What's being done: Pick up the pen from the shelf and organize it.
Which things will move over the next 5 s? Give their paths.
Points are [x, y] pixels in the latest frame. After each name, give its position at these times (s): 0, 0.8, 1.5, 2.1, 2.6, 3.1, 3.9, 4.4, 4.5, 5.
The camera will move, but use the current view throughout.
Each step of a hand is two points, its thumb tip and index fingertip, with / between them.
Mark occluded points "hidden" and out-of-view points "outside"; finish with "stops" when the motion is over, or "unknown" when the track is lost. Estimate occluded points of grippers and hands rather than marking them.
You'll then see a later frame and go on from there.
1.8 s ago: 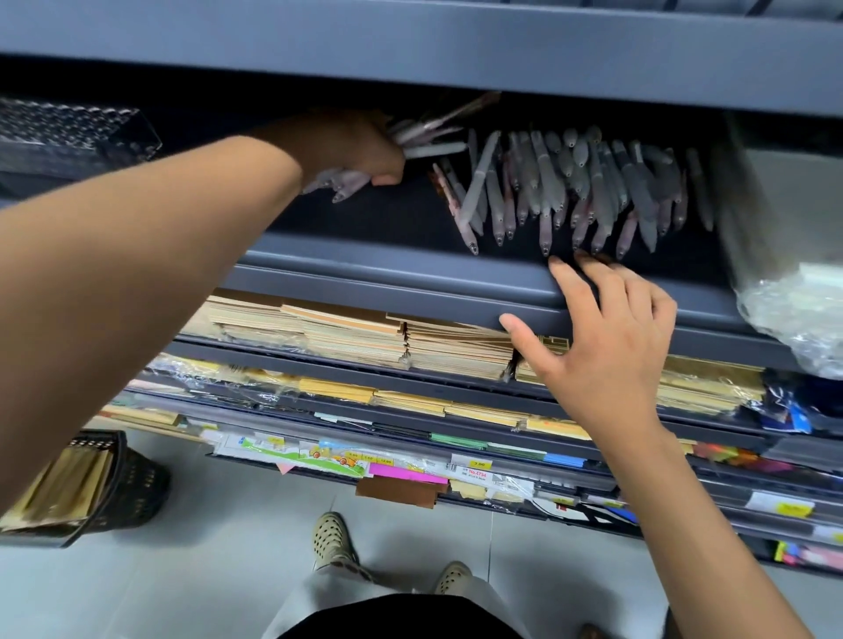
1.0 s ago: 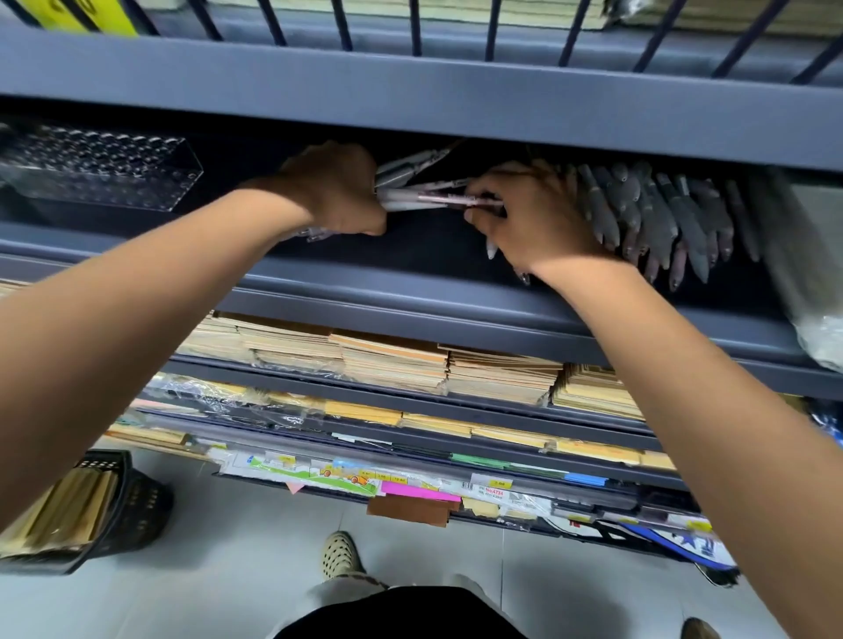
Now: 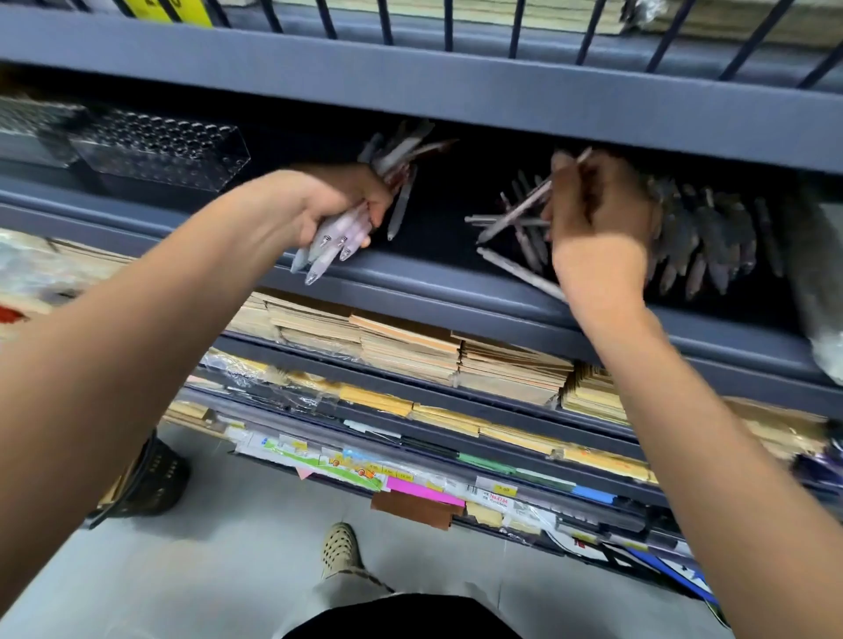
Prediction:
bunch of pink and grey pens: [366, 204] [382, 204] [377, 205] [350, 202] [332, 197] [335, 195] [327, 186] [310, 226] [294, 234] [138, 334]
pink patterned pen: [533, 198] [510, 200] [482, 239] [503, 182] [520, 138] hidden hidden [526, 183] [506, 193] [309, 245]
light grey click pen: [524, 275] [511, 290] [503, 304] [482, 278] [465, 258] [465, 239] [497, 240] stops
left hand: [374, 221]/[370, 230] [398, 219]/[402, 231] [391, 218]/[391, 225] [366, 210]/[365, 209] [353, 213]/[346, 214] [355, 208]/[357, 209] [345, 197]/[354, 196] [317, 242]/[336, 241] [299, 264]/[327, 262] [156, 378]/[188, 347]
right hand: [563, 157]/[553, 185] [511, 192]/[517, 181] [487, 252]/[505, 229] unknown

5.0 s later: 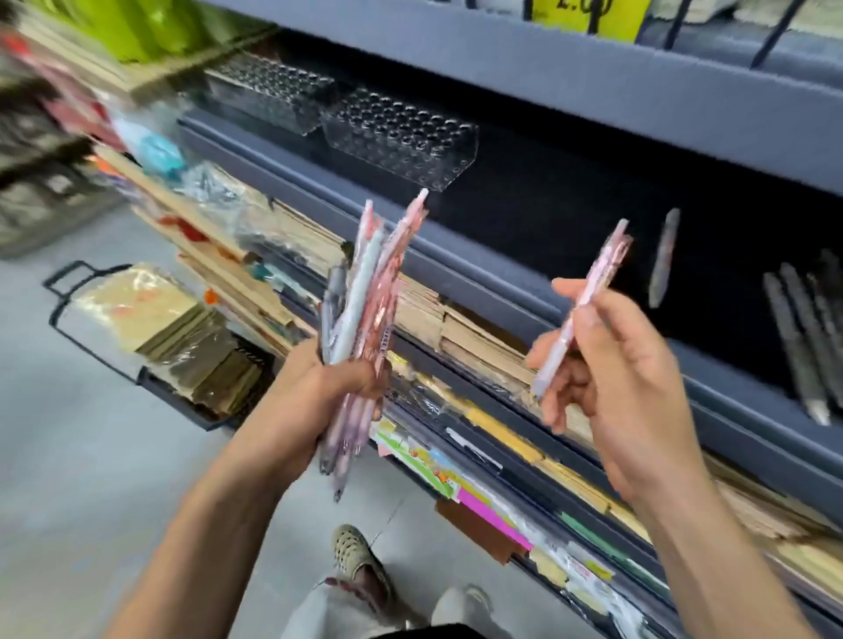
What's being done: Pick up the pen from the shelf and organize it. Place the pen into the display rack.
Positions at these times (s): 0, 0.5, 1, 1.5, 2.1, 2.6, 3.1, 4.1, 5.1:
bunch of pink and grey pens: [362, 340] [191, 254] [194, 192] [212, 166] [174, 165] [181, 154] [198, 162] [228, 168] [228, 172]
pink patterned pen: [584, 307] [356, 185] [347, 67] [337, 64] [362, 76] [353, 76] [346, 75] [317, 64] [317, 64]
pink patterned pen: hidden hidden hidden hidden hidden hidden hidden [340, 72] [320, 73]
left hand: [376, 398]/[395, 361] [202, 302]/[219, 285] [190, 230]/[216, 221] [203, 200]/[226, 195] [161, 202]/[179, 195] [161, 186]/[203, 176] [182, 196]/[219, 187] [209, 197]/[253, 191] [209, 200]/[253, 196]
right hand: [586, 310]/[550, 290] [346, 209]/[337, 198] [357, 75]/[341, 65] [361, 50]/[329, 75] [362, 69]/[381, 83] [354, 68]/[376, 78] [350, 62]/[373, 82] [365, 63]/[359, 47] [330, 42]/[326, 69]

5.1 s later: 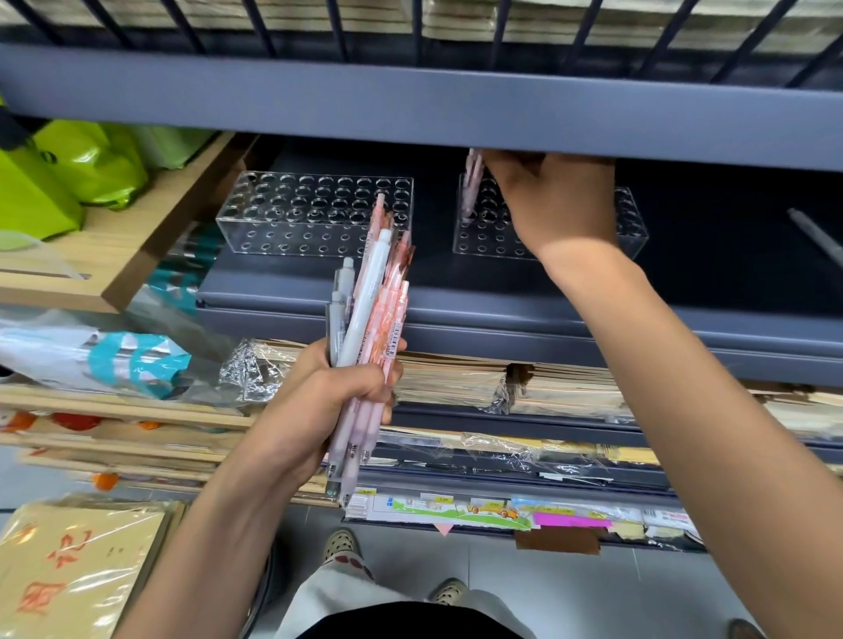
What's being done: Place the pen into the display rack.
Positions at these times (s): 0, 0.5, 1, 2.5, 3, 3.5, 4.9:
bunch of pink and grey pens: [366, 349] [368, 350] [383, 356] [399, 358] [402, 362] [396, 361] [390, 349]
left hand: [385, 403]/[402, 363] [387, 410]/[405, 363] [399, 416]/[433, 369] [413, 417]/[444, 367] [416, 417]/[449, 368] [410, 419]/[443, 369] [408, 396]/[448, 350]
right hand: [492, 142]/[495, 176] [479, 128]/[484, 160] [445, 183]/[448, 199] unknown

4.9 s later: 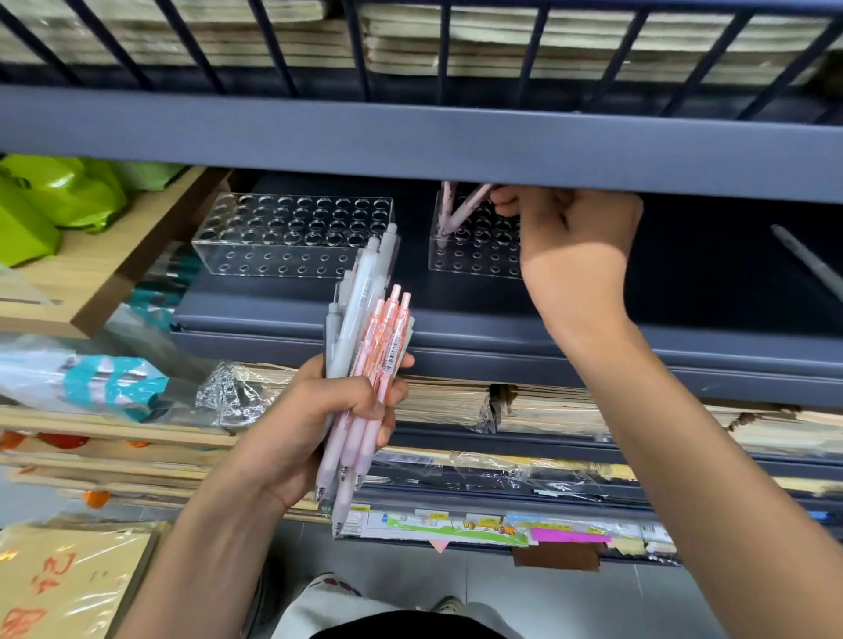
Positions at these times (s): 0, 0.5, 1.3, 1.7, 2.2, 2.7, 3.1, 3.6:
bunch of pink and grey pens: [361, 375] [328, 360] [257, 349] [214, 349] [153, 366] [105, 387] [104, 396] [113, 394]
pink patterned pen: [470, 206] [439, 220] [435, 224] stops
pale grey-white pen: hidden hidden [296, 244] [254, 231] [225, 182] [214, 182] [254, 187] [248, 180]
pale blue-white pen: hidden hidden hidden hidden [138, 302] [82, 318] [87, 326] [99, 322]
left hand: [377, 425]/[422, 375] [335, 408]/[387, 362] [254, 398]/[317, 356] [210, 404]/[274, 359] [164, 408]/[211, 362] [124, 425]/[152, 380] [110, 439]/[169, 390] [118, 432]/[170, 393]
right hand: [530, 181]/[510, 205] [460, 173]/[470, 217] [331, 202]/[344, 222] [259, 213]/[255, 218] [291, 166]/[263, 148] [226, 163]/[246, 187] [240, 154]/[264, 166] [233, 158]/[250, 172]

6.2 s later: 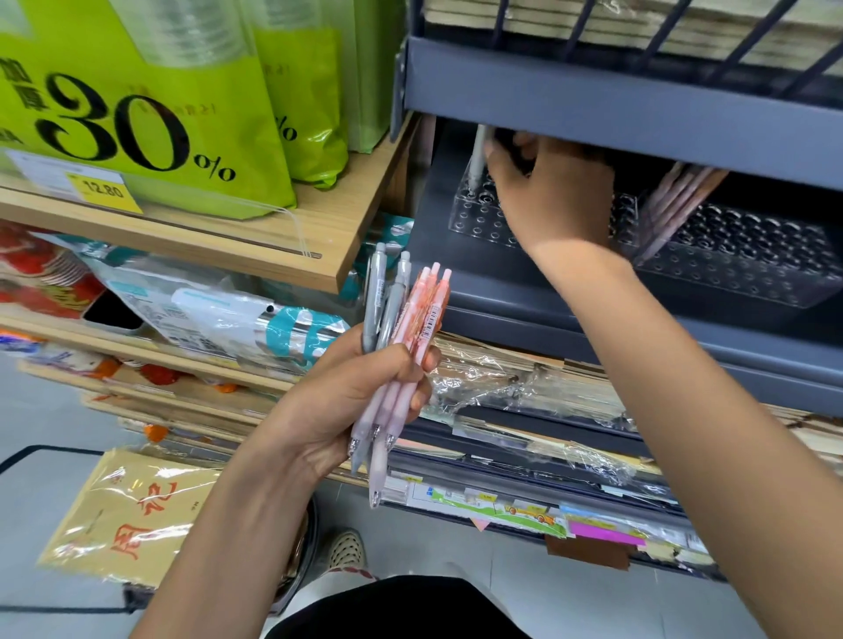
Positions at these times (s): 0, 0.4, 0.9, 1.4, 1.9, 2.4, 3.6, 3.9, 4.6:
bunch of pink and grey pens: [394, 362] [395, 360] [409, 357] [480, 358] [559, 385] [595, 409] [559, 429] [575, 418] [502, 359]
pink patterned pen: hidden hidden [437, 338] [514, 350] [635, 323] [826, 213] [691, 197] [700, 197] [700, 197]
pale blue pen: hidden hidden hidden hidden hidden hidden [576, 392] [598, 388] [588, 367]
left hand: [424, 380]/[443, 336] [424, 376]/[444, 335] [438, 371]/[454, 337] [512, 366]/[526, 343] [600, 391]/[599, 366] [640, 420]/[636, 378] [599, 425]/[588, 404] [620, 416]/[606, 393] [522, 336]/[565, 359]
right hand: [491, 129]/[517, 136] [482, 218]/[516, 166] [453, 281]/[453, 284] [540, 293]/[534, 285] [666, 312]/[650, 302] [842, 226]/outside [742, 167]/[731, 169] [652, 355]/[646, 358] [644, 318]/[635, 315]

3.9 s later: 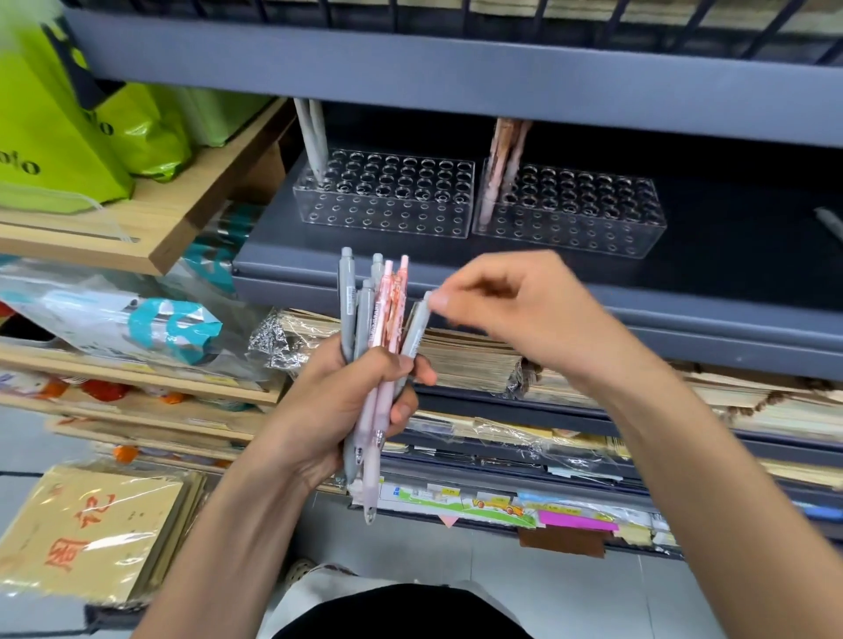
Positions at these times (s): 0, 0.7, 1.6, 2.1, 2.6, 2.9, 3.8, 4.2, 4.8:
bunch of pink and grey pens: [373, 373] [284, 318] [77, 280] [76, 295] [153, 319] [183, 331] [338, 342] [346, 369] [321, 371]
pale blue pen: [410, 345] [380, 322] [312, 144] [300, 153] stops
pink patterned pen: hidden hidden hidden hidden hidden [215, 300] [578, 161] [523, 157] [510, 165]
left hand: [413, 366]/[410, 347] [320, 298]/[333, 311] [120, 266]/[107, 266] [132, 279]/[107, 278] [195, 298]/[193, 284] [233, 318]/[212, 320] [367, 297]/[359, 343] [388, 326]/[381, 360] [359, 336]/[363, 369]
right hand: [430, 304]/[433, 309] [408, 267]/[400, 265] [319, 108]/[345, 126] [302, 97]/[320, 123] [271, 131]/[277, 145] [225, 240]/[226, 254] [639, 149]/[637, 139] [565, 118]/[543, 131] [537, 125]/[533, 128]

